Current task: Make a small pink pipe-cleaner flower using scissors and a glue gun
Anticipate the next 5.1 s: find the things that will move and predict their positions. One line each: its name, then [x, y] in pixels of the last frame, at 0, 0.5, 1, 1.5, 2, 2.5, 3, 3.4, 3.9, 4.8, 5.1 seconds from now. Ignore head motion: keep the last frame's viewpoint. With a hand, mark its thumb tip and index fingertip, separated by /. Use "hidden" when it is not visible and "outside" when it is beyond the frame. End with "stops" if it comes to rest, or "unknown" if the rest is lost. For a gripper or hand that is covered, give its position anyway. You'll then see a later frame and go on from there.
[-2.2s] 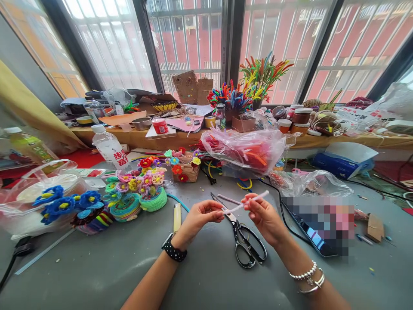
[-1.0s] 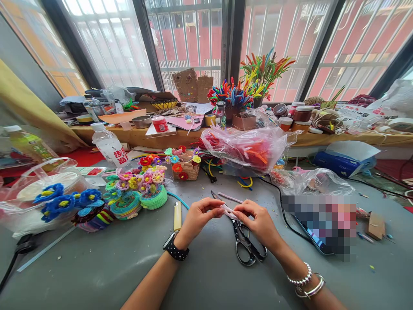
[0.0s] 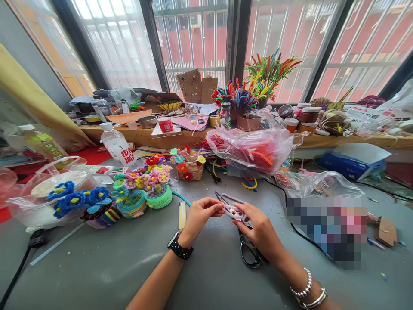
short pink pipe cleaner: [232, 211] [232, 211] [228, 205] [224, 199] [225, 207] hidden hidden hidden hidden hidden hidden
short pink pipe cleaner: [235, 200] [235, 200] [235, 200] [239, 202] [234, 212] [232, 207] [237, 213] [227, 215] [225, 217] [226, 211] [226, 212]
left hand: [211, 206]/[210, 208] [211, 207]/[211, 209] [218, 222]/[226, 214] [205, 208]/[209, 208] [214, 215]/[213, 207] [207, 210]/[206, 213] [218, 219]/[217, 224] [217, 218]/[214, 214] [218, 218]/[216, 220] [214, 212]/[211, 216] [211, 210]/[209, 215]
right hand: [222, 223]/[218, 208] [224, 219]/[220, 215] [223, 220]/[218, 221] [233, 206]/[230, 206] [228, 214]/[226, 216] [229, 210]/[228, 212] [236, 204]/[234, 208] [223, 215]/[224, 217] [220, 220]/[218, 223] [221, 220]/[213, 209] [221, 218]/[215, 207]

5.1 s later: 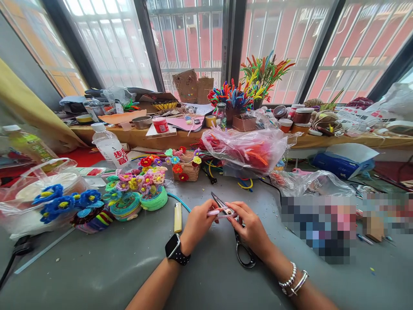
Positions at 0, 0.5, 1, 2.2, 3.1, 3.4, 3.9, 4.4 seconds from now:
short pink pipe cleaner: [221, 213] [221, 211] [222, 210] [225, 213] [230, 212] stops
right hand: [217, 219]/[211, 207] [217, 219]/[211, 208] [219, 217]/[213, 208] [223, 212]/[214, 207] [222, 210]/[222, 219] [223, 210]/[222, 218] [220, 211]/[219, 213] [218, 212]/[221, 214]

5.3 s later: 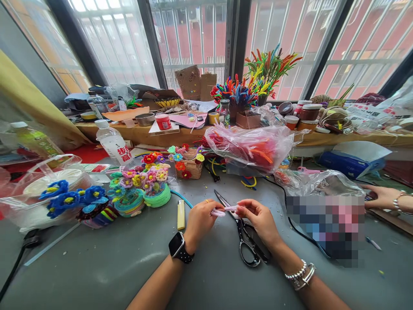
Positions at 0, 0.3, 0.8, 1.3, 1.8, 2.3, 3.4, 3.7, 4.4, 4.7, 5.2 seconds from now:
short pink pipe cleaner: [217, 213] [217, 212] [214, 196] [226, 204] [233, 209] [231, 209] [230, 215] [229, 213] [213, 197] stops
short pink pipe cleaner: [230, 208] [231, 209] [238, 197] [227, 217] [231, 214] [228, 220] [230, 217] [229, 215] [213, 198] stops
left hand: [204, 212]/[211, 213] [207, 212]/[211, 214] [204, 198]/[210, 203] [214, 210]/[214, 210] [219, 218]/[217, 219] [219, 217]/[218, 219] [220, 220]/[218, 223] [221, 222]/[222, 230] [205, 200]/[206, 206] [203, 201]/[206, 201] [204, 203]/[206, 202]
right hand: [225, 210]/[224, 209] [227, 207]/[226, 212] [232, 203]/[231, 205] [222, 217]/[217, 212] [223, 214]/[226, 207] [223, 214]/[222, 209] [222, 217]/[217, 215] [220, 217]/[212, 210] [230, 177]/[226, 175] [199, 151]/[192, 150] [210, 138]/[209, 130]

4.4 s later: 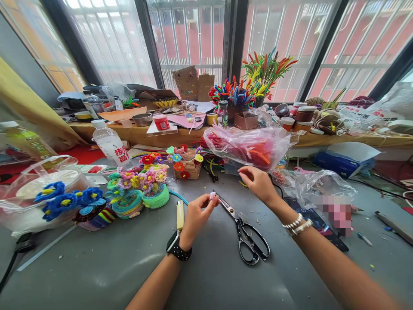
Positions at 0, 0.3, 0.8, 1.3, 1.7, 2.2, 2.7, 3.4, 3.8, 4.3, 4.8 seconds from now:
short pink pipe cleaner: [212, 196] [210, 195] [210, 197] [207, 197] [207, 197] [209, 197] [198, 166] [206, 124] [150, 116] [181, 179] [198, 184]
short pink pipe cleaner: [212, 198] [210, 197] [210, 199] [207, 199] [207, 199] [209, 198] [200, 168] [206, 126] [151, 117] [183, 181] [199, 186]
long pink pipe cleaner: hidden hidden hidden hidden hidden hidden hidden hidden [190, 125] [263, 175] [267, 188]
clear plastic bag of red and pink pipe cleaners: [247, 147] [247, 149] [252, 146] [249, 147] [249, 149] [248, 147] [244, 153] [254, 154] stops
left hand: [204, 200]/[206, 206] [202, 201]/[205, 201] [204, 202]/[205, 201] [202, 204]/[204, 203] [202, 204]/[204, 204] [203, 204]/[205, 202] [198, 173]/[195, 168] [198, 134]/[197, 131] [154, 121]/[147, 118] [183, 187]/[175, 184] [199, 192]/[192, 190]
right hand: [228, 176]/[224, 175] [198, 152]/[190, 150] [208, 139]/[207, 131] [206, 129]/[205, 128] [197, 130]/[197, 131] [200, 114]/[200, 115] [196, 123]/[197, 123] [214, 157]/[211, 140] [222, 156]/[223, 139] [237, 177]/[224, 166] [263, 189]/[260, 187]

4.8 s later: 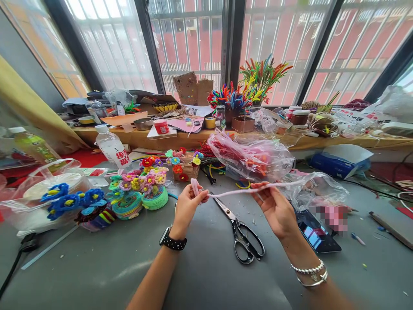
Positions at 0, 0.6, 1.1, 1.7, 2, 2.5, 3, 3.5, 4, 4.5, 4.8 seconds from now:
short pink pipe cleaner: [195, 186] [196, 192] [200, 190] [203, 192] [197, 191] [192, 192] [191, 191] [199, 195] [206, 200] [196, 194] [190, 193]
short pink pipe cleaner: [196, 188] [197, 194] [201, 192] [204, 194] [198, 193] [194, 193] [193, 193] [199, 197] [206, 202] [197, 196] [191, 195]
long pink pipe cleaner: [259, 189] [256, 196] [241, 208] [230, 213] [224, 210] [227, 206] [222, 205] [221, 209] [220, 199] [211, 192] [205, 190]
black-handled scissors: [238, 229] [238, 229] [238, 229] [238, 229] [238, 229] [238, 229] [238, 229] [238, 229] [238, 230] [246, 220] [247, 225]
left hand: [195, 193]/[189, 191] [196, 200]/[189, 198] [199, 203]/[194, 194] [202, 204]/[196, 197] [199, 202]/[191, 197] [194, 198]/[186, 197] [192, 198]/[184, 196] [213, 221]/[220, 222] [202, 207]/[198, 206] [196, 201]/[189, 199] [191, 199]/[184, 198]
right hand: [257, 190]/[253, 188] [260, 190]/[255, 190] [229, 206]/[227, 208] [223, 211]/[221, 215] [215, 223]/[220, 228] [221, 218]/[220, 213] [226, 215]/[222, 220] [222, 218]/[219, 221] [234, 249]/[231, 244] [232, 226]/[228, 230] [261, 241]/[238, 253]

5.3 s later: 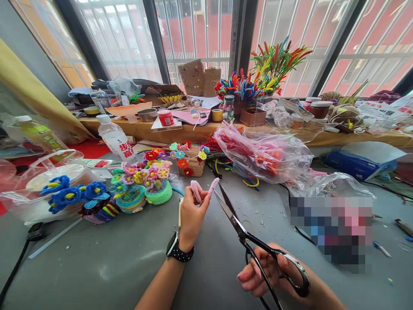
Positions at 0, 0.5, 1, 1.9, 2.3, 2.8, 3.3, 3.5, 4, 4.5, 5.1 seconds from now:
short pink pipe cleaner: [196, 191] [218, 199] [222, 203] [217, 201] [227, 215] [214, 201] [201, 192] [203, 195] [203, 194] [208, 197] [214, 200]
short pink pipe cleaner: [197, 193] [218, 201] [222, 205] [217, 203] [227, 217] [214, 203] [201, 194] [204, 196] [203, 196] [208, 199] [214, 202]
long pink pipe cleaner: [212, 188] [233, 200] [238, 206] [238, 204] [244, 208] [233, 198] [216, 185] [220, 188] [218, 189] [223, 193] [218, 198]
cut pink pipe cleaner piece: hidden hidden hidden hidden hidden [232, 198] [215, 193] [218, 195] [214, 196] [235, 202] [252, 195]
black-handled scissors: [247, 239] [254, 221] [262, 218] [267, 231] [263, 220] [271, 217] [259, 214] [261, 232] stops
left hand: [196, 198]/[189, 197] [216, 212]/[211, 209] [222, 220]/[213, 214] [218, 214]/[207, 214] [226, 226]/[220, 230] [211, 209]/[205, 212] [202, 199]/[192, 202] [204, 201]/[193, 205] [205, 199]/[195, 205] [205, 203]/[199, 207] [213, 210]/[204, 213]
right hand: [268, 260]/[241, 271] [276, 250]/[243, 254] [272, 250]/[250, 252] [276, 275]/[251, 261] [284, 258]/[254, 255] [255, 240]/[259, 253] [250, 229]/[253, 233] [239, 221]/[241, 227] [223, 187]/[219, 196] [220, 196]/[222, 198] [239, 198]/[238, 198]

